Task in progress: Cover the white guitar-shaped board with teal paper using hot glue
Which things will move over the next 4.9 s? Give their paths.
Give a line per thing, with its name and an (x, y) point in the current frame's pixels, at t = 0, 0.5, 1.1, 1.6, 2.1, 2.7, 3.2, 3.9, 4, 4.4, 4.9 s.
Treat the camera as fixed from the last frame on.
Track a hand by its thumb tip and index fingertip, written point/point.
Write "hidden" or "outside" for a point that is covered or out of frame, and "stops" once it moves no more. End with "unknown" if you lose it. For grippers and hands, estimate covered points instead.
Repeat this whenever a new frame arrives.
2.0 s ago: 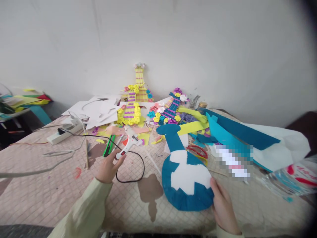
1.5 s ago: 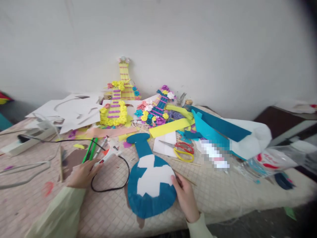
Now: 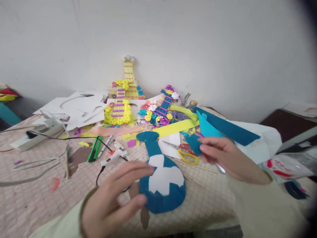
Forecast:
scissors with red and yellow handles: (184, 152) (184, 152) (182, 151) (185, 130) (188, 150) (196, 155) (186, 156) (170, 158) (169, 158) (167, 160) (165, 160)
long teal paper scrap: (194, 143) (167, 177) (147, 184) (146, 165) (145, 163) (145, 165) (143, 160) (143, 161) stops
left hand: (140, 195)/(151, 171) (169, 175)/(161, 184) (165, 164)/(158, 170) (153, 145)/(151, 147) (149, 146)/(146, 149) (150, 148)/(146, 150) (143, 143)/(141, 146) (144, 144)/(143, 146) (144, 144)/(143, 145) (145, 145)/(144, 147) (146, 145)/(146, 146)
right hand: (198, 145)/(195, 150) (187, 184)/(182, 188) (183, 153)/(183, 147) (179, 136)/(183, 130) (183, 156)/(184, 149) (193, 159)/(195, 152) unknown

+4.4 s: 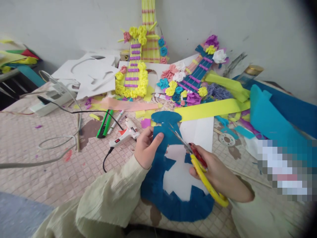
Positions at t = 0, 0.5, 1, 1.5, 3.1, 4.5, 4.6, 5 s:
scissors with red and yellow handles: (195, 159) (192, 159) (191, 158) (192, 158) (235, 159) (256, 170) stops
long teal paper scrap: (158, 155) (160, 156) (160, 156) (160, 156) (180, 197) (183, 205) (178, 197) (149, 50)
tiny teal paper piece: hidden hidden hidden hidden hidden (189, 129) (199, 127) (203, 133)
left hand: (164, 134)/(161, 136) (166, 135)/(165, 134) (167, 135)/(165, 135) (166, 134)/(165, 134) (192, 210)/(195, 210) (203, 226)/(204, 219) (202, 210)/(207, 208) (133, 20)/(133, 22)
right hand: (188, 164)/(188, 158) (184, 168)/(185, 157) (185, 163)/(185, 160) (183, 166)/(183, 159) (239, 159)/(238, 153) (189, 132)/(190, 125) (199, 128)/(200, 123) (206, 132)/(204, 130)

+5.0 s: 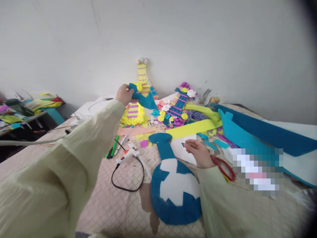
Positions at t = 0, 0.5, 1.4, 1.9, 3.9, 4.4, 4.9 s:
scissors with red and yellow handles: (221, 166) (221, 166) (221, 166) (221, 166) (220, 152) (200, 153) (184, 154)
long teal paper scrap: (144, 99) (139, 110) (132, 129) stops
tiny teal paper piece: (184, 145) (178, 149) (170, 156) (171, 156) (160, 154) (156, 146) (155, 144)
right hand: (184, 144)/(185, 143) (178, 149)/(179, 147) (170, 156)/(172, 153) (172, 154)/(173, 152) (217, 152)/(223, 145) unknown

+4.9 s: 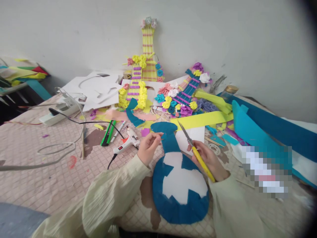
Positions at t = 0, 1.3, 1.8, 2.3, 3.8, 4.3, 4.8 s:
scissors with red and yellow handles: (195, 151) (185, 164) (185, 164) (189, 155) (198, 155) (181, 166) (178, 168)
tiny teal paper piece: (161, 136) (161, 141) (162, 141) (167, 136) (173, 151) (162, 140) (160, 140)
left hand: (162, 137)/(160, 140) (163, 140)/(159, 145) (162, 140)/(159, 145) (165, 143)/(166, 147) (173, 152)/(171, 156) (161, 140)/(160, 144) (160, 140)/(161, 144)
right hand: (189, 155)/(189, 143) (182, 170)/(177, 168) (181, 173)/(179, 170) (193, 153)/(179, 163) (183, 157)/(183, 156) (172, 173)/(171, 169) (169, 174)/(169, 168)

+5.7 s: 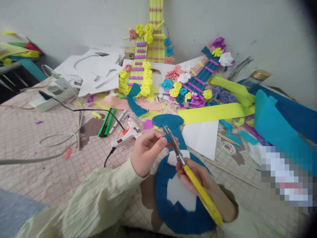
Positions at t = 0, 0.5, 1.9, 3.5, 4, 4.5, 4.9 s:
scissors with red and yellow handles: (186, 167) (186, 167) (198, 160) (192, 159) (200, 156) (208, 153) (214, 151)
tiny teal paper piece: (168, 138) (168, 138) (186, 162) (173, 116) (175, 125) (177, 129) (174, 124)
left hand: (169, 138)/(167, 144) (169, 138)/(168, 144) (188, 163)/(185, 169) (169, 114)/(168, 121) (174, 124)/(171, 127) (176, 129)/(173, 131) (172, 124)/(169, 128)
right hand: (177, 177)/(179, 174) (177, 177)/(179, 175) (182, 172)/(188, 163) (177, 171)/(177, 163) unknown

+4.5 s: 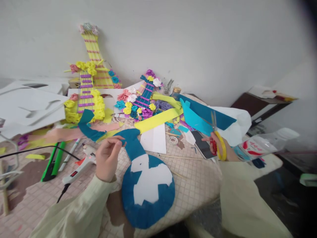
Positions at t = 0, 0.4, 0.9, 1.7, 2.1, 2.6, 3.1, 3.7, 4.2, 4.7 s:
scissors with red and yellow handles: (143, 150) (146, 147) (127, 158) (126, 163) (126, 163) (126, 163) (126, 163) (126, 163) (126, 163) (149, 152)
tiny teal paper piece: (122, 141) (117, 139) (106, 139) (107, 140) (107, 140) (107, 140) (106, 140) (107, 140) (107, 140) (110, 140)
left hand: (121, 142)/(120, 144) (114, 140)/(115, 143) (103, 138)/(105, 142) (104, 140)/(106, 146) (104, 140)/(106, 146) (105, 140)/(106, 146) (105, 140)/(105, 146) (105, 140)/(106, 147) (105, 140)/(106, 146) (108, 139)/(108, 144)

